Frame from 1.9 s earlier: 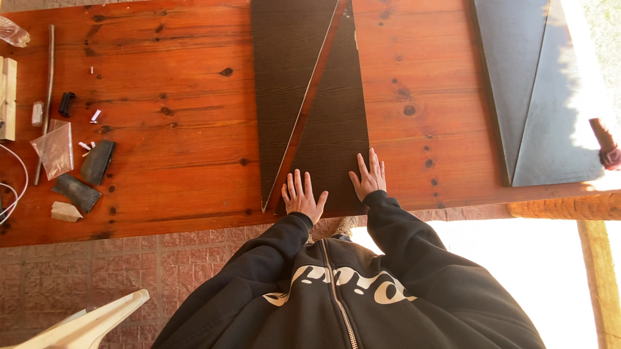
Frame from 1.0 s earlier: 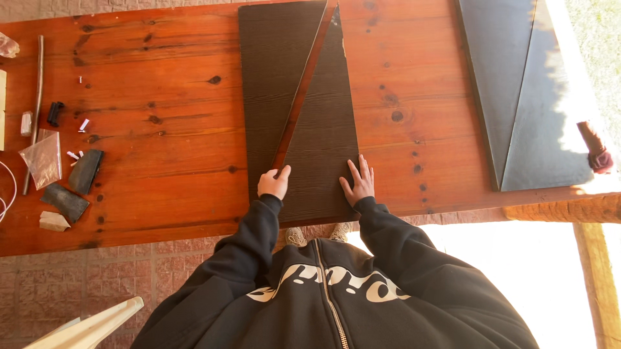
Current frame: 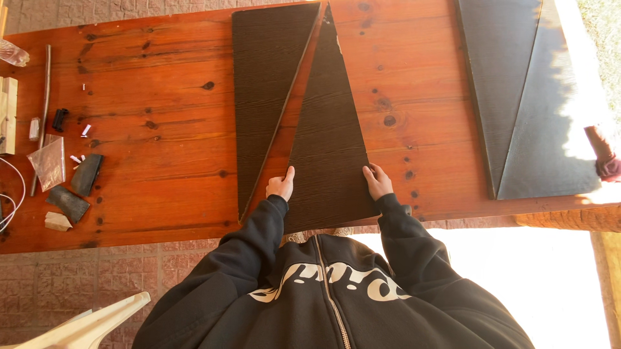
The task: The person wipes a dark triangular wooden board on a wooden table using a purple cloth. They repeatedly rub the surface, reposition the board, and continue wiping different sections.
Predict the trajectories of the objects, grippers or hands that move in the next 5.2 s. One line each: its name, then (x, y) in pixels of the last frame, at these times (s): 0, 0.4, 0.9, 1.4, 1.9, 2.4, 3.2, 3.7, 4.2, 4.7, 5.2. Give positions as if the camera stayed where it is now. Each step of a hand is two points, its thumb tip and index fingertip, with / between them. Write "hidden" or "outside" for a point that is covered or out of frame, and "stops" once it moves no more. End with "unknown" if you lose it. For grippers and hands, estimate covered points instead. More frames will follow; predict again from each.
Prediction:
dark triangular wooden board: (330, 145) (341, 130) (373, 125) (407, 140) (430, 146) (426, 138) (441, 124) (442, 121) (445, 119) (450, 119) (449, 125)
left hand: (294, 168)/(289, 180) (308, 161)/(303, 174) (334, 140)/(325, 150) (373, 153)/(361, 162) (408, 166)/(388, 174) (403, 151)/(388, 163) (412, 142)/(397, 156) (412, 139)/(395, 153) (431, 141)/(403, 152) (436, 143)/(407, 153) (429, 156)/(413, 152)
right hand: (362, 167)/(367, 161) (376, 152)/(375, 164) (407, 154)/(399, 169) (443, 169)/(435, 183) (468, 169)/(465, 182) (461, 158)/(460, 170) (469, 153)/(479, 137) (467, 150)/(478, 131) (478, 149)/(480, 133) (480, 150)/(484, 133) (482, 154)/(484, 137)

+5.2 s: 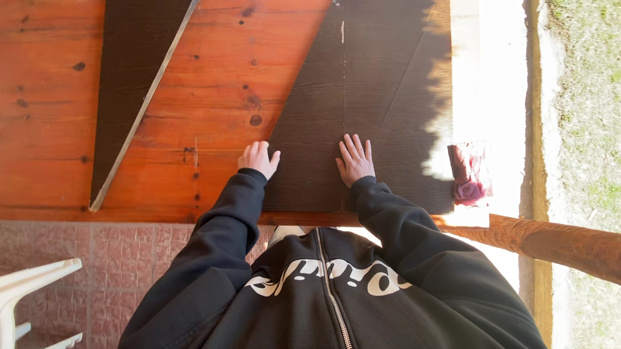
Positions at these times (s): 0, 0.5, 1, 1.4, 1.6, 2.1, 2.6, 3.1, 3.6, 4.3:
purple cloth: (471, 177) (471, 177) (471, 177) (471, 177) (471, 177) (473, 160) (472, 158) (472, 162) (475, 158) (342, 195)
left hand: (280, 156)/(267, 150) (298, 194)/(292, 188) (352, 197)/(346, 197) (414, 190)/(414, 183) (449, 180)/(451, 168) (457, 161)/(459, 141) (455, 163)/(459, 143) (450, 187)/(446, 177) (405, 196)/(401, 192) (306, 208)/(301, 196)
right hand: (336, 159)/(339, 142) (342, 180)/(338, 173) (390, 207)/(388, 202) (460, 200)/(467, 193) (477, 189)/(491, 181) (464, 167)/(482, 155) (473, 167)/(482, 155) (464, 166)/(481, 158) (484, 165)/(489, 154) (332, 205)/(330, 193)

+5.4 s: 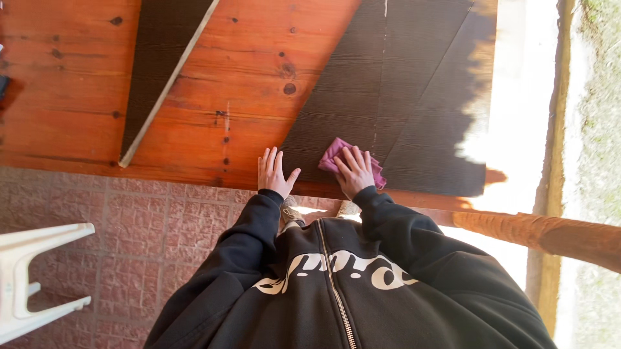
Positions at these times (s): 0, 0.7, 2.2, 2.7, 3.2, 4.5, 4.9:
purple cloth: (349, 162) (294, 165) (303, 148) (324, 157) (306, 146) (353, 146) (342, 148)
left hand: (301, 172)/(283, 153) (274, 179)/(269, 161) (272, 177)/(269, 159) (273, 177)/(269, 159) (274, 176)/(270, 159) (307, 164)/(296, 138) (307, 164)/(297, 137)
right hand: (333, 174)/(333, 159) (280, 178)/(274, 163) (287, 162)/(282, 144) (310, 173)/(303, 155) (289, 160)/(285, 142) (333, 158)/(337, 137) (323, 161)/(327, 140)

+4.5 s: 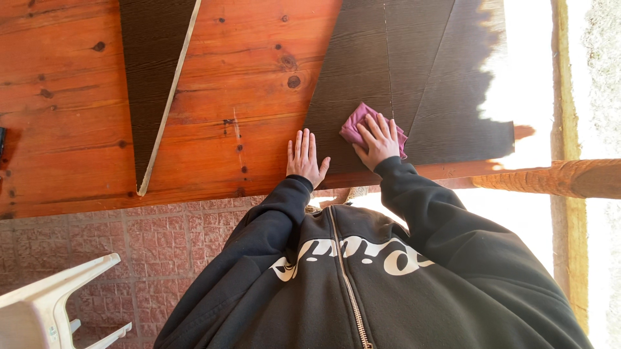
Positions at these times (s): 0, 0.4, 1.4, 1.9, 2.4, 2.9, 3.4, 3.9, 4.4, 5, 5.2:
purple cloth: (373, 131) (362, 134) (354, 129) (355, 113) (348, 126) (328, 111) (348, 106) (334, 108) (351, 88) (352, 103) (357, 88)
left hand: (329, 158)/(313, 134) (329, 158)/(313, 133) (328, 159)/(313, 134) (329, 159)/(314, 134) (329, 159)/(314, 135) (329, 157)/(312, 132) (330, 159)/(314, 133) (327, 157)/(312, 132) (331, 138)/(321, 112) stops
right hand: (353, 146)/(355, 124) (344, 151)/(345, 130) (337, 146)/(336, 124) (339, 132)/(337, 110) (335, 145)/(328, 126) (316, 131)/(309, 112) (338, 129)/(328, 111) (322, 128)/(315, 109) (334, 109)/(332, 87) (339, 122)/(332, 101) (340, 108)/(336, 87)

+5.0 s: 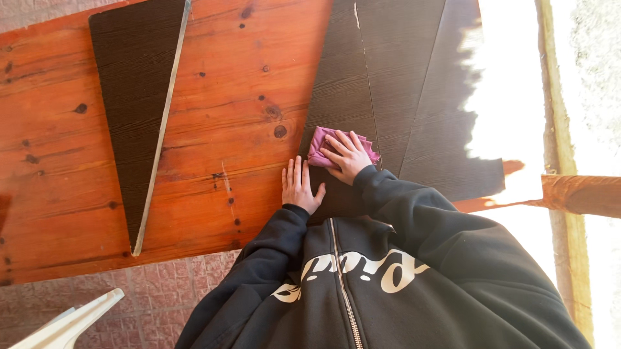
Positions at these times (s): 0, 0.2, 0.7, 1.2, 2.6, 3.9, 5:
purple cloth: (341, 149) (344, 134) (353, 142) (349, 136) (354, 119) (339, 132) (323, 134)
right hand: (329, 168)/(320, 149) (328, 155)/(323, 136) (340, 163)/(333, 143) (337, 154)/(335, 134) (337, 136)/(338, 115) (327, 155)/(319, 135) (311, 154)/(302, 137)

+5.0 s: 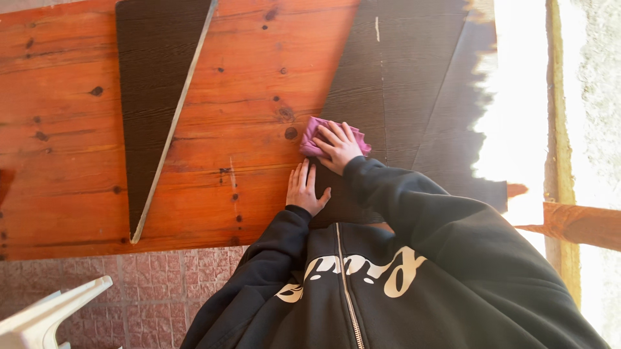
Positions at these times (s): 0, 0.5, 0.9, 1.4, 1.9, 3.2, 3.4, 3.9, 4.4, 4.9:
purple cloth: (333, 140) (332, 148) (332, 132) (357, 129) (366, 128) (354, 114) (359, 122) (357, 113) (359, 121) (343, 128)
left hand: (329, 189)/(315, 165) (329, 189)/(316, 165) (328, 190)/(315, 165) (329, 188)/(315, 164) (345, 170)/(332, 146) stops
right hand: (319, 158)/(312, 141) (324, 163)/(312, 150) (321, 150)/(313, 134) (341, 145)/(339, 125) (348, 143)/(350, 122) (337, 130)/(339, 108) (343, 138)/(341, 117) (338, 131)/(340, 108) (343, 137)/(339, 117) (331, 145)/(325, 126)

